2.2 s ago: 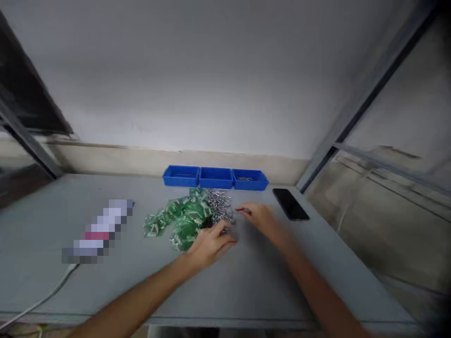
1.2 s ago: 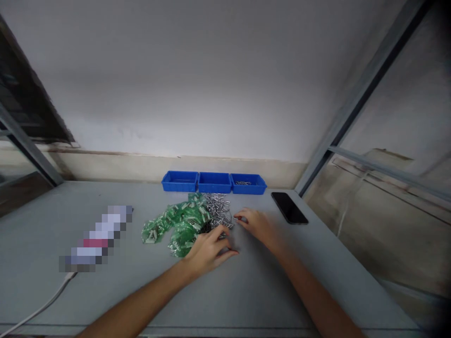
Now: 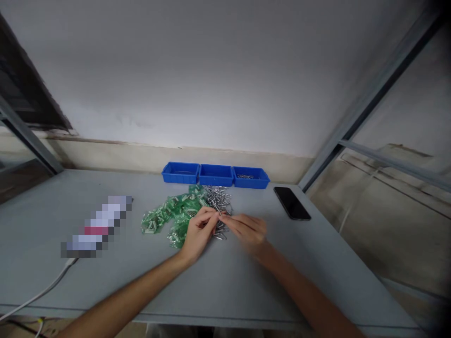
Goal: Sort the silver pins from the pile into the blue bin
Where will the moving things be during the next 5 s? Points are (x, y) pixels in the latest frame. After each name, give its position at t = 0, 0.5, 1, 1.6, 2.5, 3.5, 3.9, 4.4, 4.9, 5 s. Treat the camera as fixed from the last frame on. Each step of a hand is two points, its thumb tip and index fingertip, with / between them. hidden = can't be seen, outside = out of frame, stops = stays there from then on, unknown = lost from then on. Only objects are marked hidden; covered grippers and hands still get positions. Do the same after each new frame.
silver pin: (219, 215) (219, 212) (225, 214) (224, 213) (219, 218) (236, 203) (236, 200) (233, 203) (254, 184) (254, 178)
left hand: (219, 215)/(224, 223) (218, 214)/(219, 217) (225, 225)/(223, 223) (225, 223)/(226, 223) (219, 217)/(219, 219) (223, 221)/(223, 222) (224, 228)/(227, 241) (242, 274)/(242, 275) (247, 275)/(248, 271) (247, 278)/(248, 271)
right hand: (229, 225)/(221, 216) (230, 221)/(222, 212) (228, 212)/(225, 211) (226, 212)/(226, 215) (216, 225)/(217, 226) (241, 199)/(239, 201) (240, 199)/(236, 199) (238, 206)/(234, 206) (259, 182)/(255, 183) (259, 175)/(256, 174)

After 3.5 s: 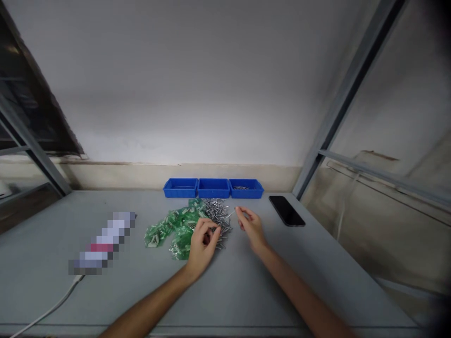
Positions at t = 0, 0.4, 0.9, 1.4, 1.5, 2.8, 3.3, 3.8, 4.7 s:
silver pin: (232, 212) (231, 210) (228, 212) (247, 194) (247, 189) hidden hidden hidden hidden
left hand: (219, 229)/(220, 230) (220, 235)/(223, 248) (239, 279)/(239, 281) (243, 279)/(245, 276) (243, 283)/(245, 277) (236, 262)/(226, 261) (230, 252)/(222, 253) (228, 250)/(223, 251) (221, 231)/(219, 229)
right hand: (236, 208)/(234, 211) (234, 208)/(232, 209) (232, 214)/(229, 215) (251, 192)/(248, 194) (251, 185)/(249, 185) (236, 238)/(229, 220) (231, 230)/(228, 225) (227, 226)/(227, 225) (223, 226)/(218, 226)

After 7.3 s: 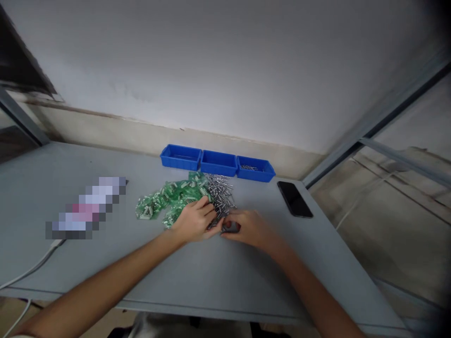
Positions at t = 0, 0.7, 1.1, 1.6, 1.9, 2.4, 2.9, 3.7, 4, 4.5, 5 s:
silver pin: hidden (226, 214) (230, 203) (218, 206) (224, 217) (220, 217) (222, 213) (222, 210) (226, 208) (228, 211) (244, 178)
left hand: (222, 219)/(211, 223) (224, 230)/(218, 225) (225, 221)/(224, 218) (217, 202)/(219, 203) (224, 213)/(226, 214) (223, 212)/(226, 211) (221, 216)/(219, 210) (213, 220)/(206, 222) (223, 219)/(220, 210) (224, 215)/(225, 213) (214, 236)/(203, 233)
right hand: (225, 232)/(225, 229) (233, 220)/(226, 216) (236, 207)/(230, 203) (221, 210)/(219, 209) (216, 217)/(215, 222) (215, 218)/(215, 219) (219, 216)/(218, 211) (226, 213)/(223, 210) (230, 211)/(226, 207) (233, 213)/(231, 210) (247, 184)/(245, 176)

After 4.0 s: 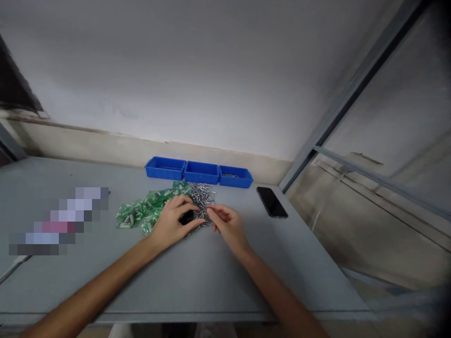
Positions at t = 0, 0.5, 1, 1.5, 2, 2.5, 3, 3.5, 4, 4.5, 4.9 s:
silver pin: (206, 209) (208, 212) (224, 184) hidden hidden hidden hidden hidden hidden hidden hidden
silver pin: hidden hidden hidden (196, 229) (199, 222) (201, 215) (230, 176) hidden hidden hidden hidden
silver pin: hidden hidden hidden hidden hidden hidden hidden hidden (211, 210) (210, 204) (200, 215)
left hand: (202, 219)/(200, 212) (204, 215)/(204, 214) (195, 238)/(185, 236) (193, 229)/(190, 229) (197, 220)/(197, 219) (198, 215)/(197, 214) (191, 213)/(192, 215) (195, 219)/(189, 221) (204, 253)/(208, 253) (200, 222)/(204, 222) (199, 218)/(203, 226)
right hand: (209, 211)/(206, 209) (212, 213)/(210, 212) (226, 188)/(225, 182) (204, 230)/(199, 227) (200, 229)/(198, 227) (204, 218)/(203, 218) (235, 176)/(235, 174) (217, 212)/(216, 207) (212, 211)/(212, 209) (217, 209)/(211, 203) (208, 224)/(197, 218)

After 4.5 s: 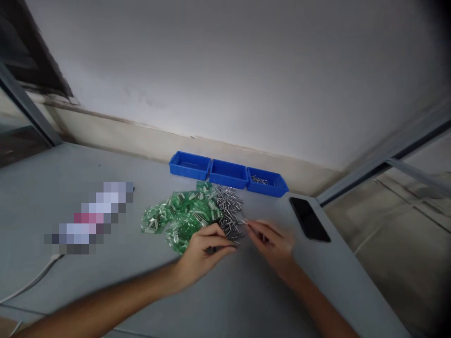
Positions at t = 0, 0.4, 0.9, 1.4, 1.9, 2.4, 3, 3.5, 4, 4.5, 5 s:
silver pin: (243, 222) (234, 238) (241, 236) (232, 231) (226, 237) (253, 204) hidden hidden hidden hidden hidden
left hand: (235, 249)/(238, 246) (234, 244)/(238, 254) (227, 243)/(229, 245) (226, 234)/(226, 232) (225, 241)/(228, 238) (231, 245)/(233, 229) (229, 261)/(222, 247) (225, 249)/(222, 247) (226, 246)/(226, 243) (227, 242)/(230, 237) (225, 238)/(226, 234)
right hand: (251, 229)/(245, 221) (242, 249)/(231, 243) (245, 237)/(238, 221) (235, 233)/(233, 233) (225, 241)/(221, 242) (259, 207)/(253, 205) (244, 252)/(238, 232) (239, 242)/(235, 236) (238, 243)/(234, 238) (234, 246)/(230, 241) (234, 236)/(234, 234)

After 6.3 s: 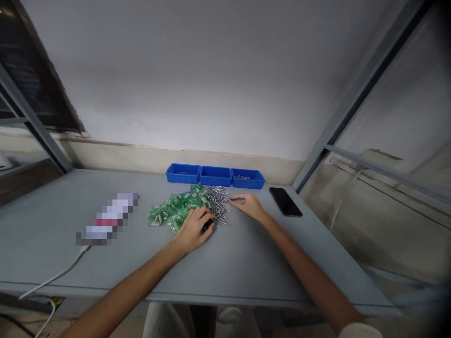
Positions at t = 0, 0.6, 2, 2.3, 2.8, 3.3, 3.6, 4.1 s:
silver pin: hidden (232, 205) (224, 203) (225, 202) (235, 174) hidden hidden hidden
left hand: (212, 223)/(216, 220) (212, 224)/(217, 220) (217, 208)/(216, 208) (219, 213)/(217, 214) (216, 224)/(226, 224) (223, 234)/(221, 234) (218, 225)/(225, 224) (220, 224)/(215, 225)
right hand: (231, 202)/(231, 199) (234, 207)/(234, 207) (225, 204)/(225, 206) (227, 199)/(227, 201) (237, 182)/(236, 178) (224, 217)/(222, 211) (226, 215)/(221, 213) (223, 211)/(222, 208)

